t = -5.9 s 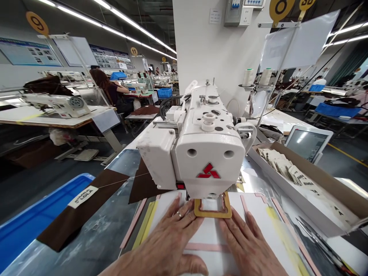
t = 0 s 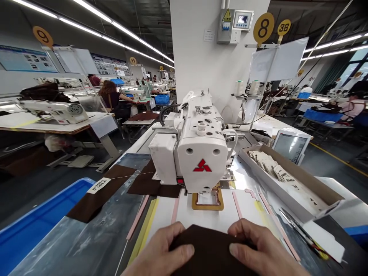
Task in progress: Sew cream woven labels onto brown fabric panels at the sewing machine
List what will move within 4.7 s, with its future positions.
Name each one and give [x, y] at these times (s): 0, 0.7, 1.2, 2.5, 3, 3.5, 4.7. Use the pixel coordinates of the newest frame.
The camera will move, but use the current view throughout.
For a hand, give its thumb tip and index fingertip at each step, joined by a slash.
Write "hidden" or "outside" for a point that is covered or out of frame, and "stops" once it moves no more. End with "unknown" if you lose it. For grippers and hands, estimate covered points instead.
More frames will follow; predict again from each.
brown fabric panel: [208, 253] [203, 235] [205, 228] [213, 248] [211, 243] [208, 240] [207, 235]
left hand: [199, 244]/[190, 250] [185, 209]/[177, 216] [185, 202]/[179, 208] unknown
right hand: [229, 243]/[232, 246] [228, 210]/[232, 216] [228, 198]/[232, 205] [219, 245]/[210, 224] [217, 236]/[207, 219] [219, 234]/[209, 215] [208, 230]/[201, 205]

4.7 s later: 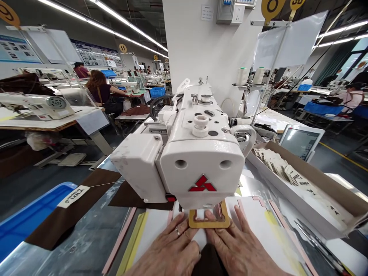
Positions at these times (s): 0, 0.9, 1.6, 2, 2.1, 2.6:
brown fabric panel: [209, 263] [209, 267] [207, 246] [206, 243] [204, 245] [208, 238]
left hand: [194, 255]/[196, 256] [181, 243]/[165, 268] [180, 209]/[167, 226] [172, 216]/[173, 219] [176, 236]/[182, 223] [178, 243]/[187, 214]
right hand: [209, 254]/[201, 220] [245, 256]/[248, 256] [234, 200]/[237, 210] [237, 223]/[230, 213] [236, 243]/[227, 224] [239, 256]/[231, 232]

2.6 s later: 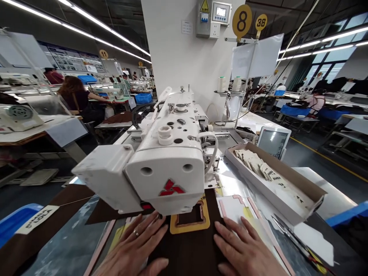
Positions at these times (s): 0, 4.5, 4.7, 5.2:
brown fabric panel: [191, 245] [179, 245] stops
right hand: [220, 258]/[213, 236] [263, 221]/[252, 211] [281, 174]/[282, 173] [274, 171]/[275, 166]

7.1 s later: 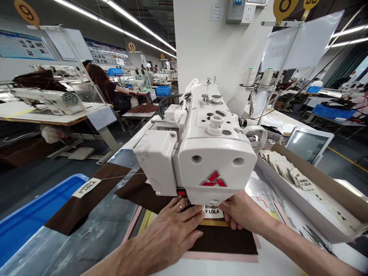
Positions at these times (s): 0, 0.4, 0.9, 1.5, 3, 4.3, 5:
brown fabric panel: [217, 234] [217, 234] [212, 230] [209, 229] [207, 230] [210, 229] [209, 234]
left hand: [201, 231]/[207, 217] [204, 230]/[208, 218] [202, 230]/[208, 222] [201, 231]/[207, 213] [196, 228]/[204, 219] [198, 241]/[205, 211] [198, 246]/[207, 221]
right hand: [216, 203]/[224, 214] [219, 201]/[221, 210] [219, 219]/[211, 217] [209, 233]/[208, 214] [212, 230]/[208, 215] stops

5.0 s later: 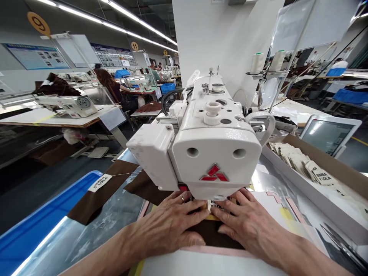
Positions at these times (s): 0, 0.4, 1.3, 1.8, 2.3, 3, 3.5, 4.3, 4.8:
brown fabric panel: [210, 230] [214, 228] [211, 227] [212, 228] [211, 228] [217, 229] [214, 229] [215, 232] [211, 218]
left hand: [203, 239]/[212, 215] [204, 229]/[211, 216] [204, 233]/[208, 210] [204, 230]/[209, 210] [198, 229]/[208, 211] [209, 239]/[217, 213] [198, 233]/[209, 212] [204, 237]/[211, 216] [200, 221]/[208, 203]
right hand: [219, 227]/[211, 211] [219, 227]/[210, 209] [219, 227]/[211, 207] [219, 228]/[210, 208] [221, 227]/[212, 209] [222, 227]/[214, 209] [222, 228]/[213, 208] [222, 227]/[214, 211] [224, 211]/[219, 209]

